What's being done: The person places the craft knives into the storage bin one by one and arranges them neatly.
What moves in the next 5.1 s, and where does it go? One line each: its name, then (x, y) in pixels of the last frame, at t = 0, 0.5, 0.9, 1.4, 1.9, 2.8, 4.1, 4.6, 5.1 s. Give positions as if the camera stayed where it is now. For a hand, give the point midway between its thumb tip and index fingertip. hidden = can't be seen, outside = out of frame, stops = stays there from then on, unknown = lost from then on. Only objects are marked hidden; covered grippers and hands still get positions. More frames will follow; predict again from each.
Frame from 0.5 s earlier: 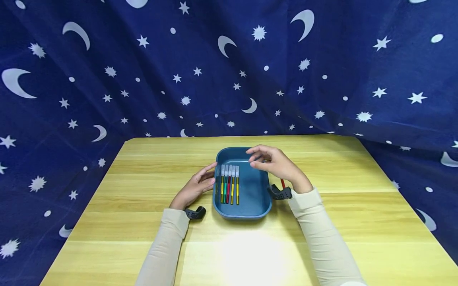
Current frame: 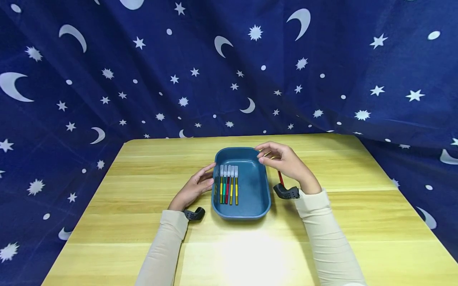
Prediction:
red craft knife with translucent cap: (281, 180) (281, 180) (281, 180) (281, 180) (281, 180) (280, 179) (272, 169) (264, 171) (257, 178)
right hand: (263, 156) (273, 152) (278, 150) (282, 154) (283, 158) (281, 167) (275, 151) (267, 153) (259, 160)

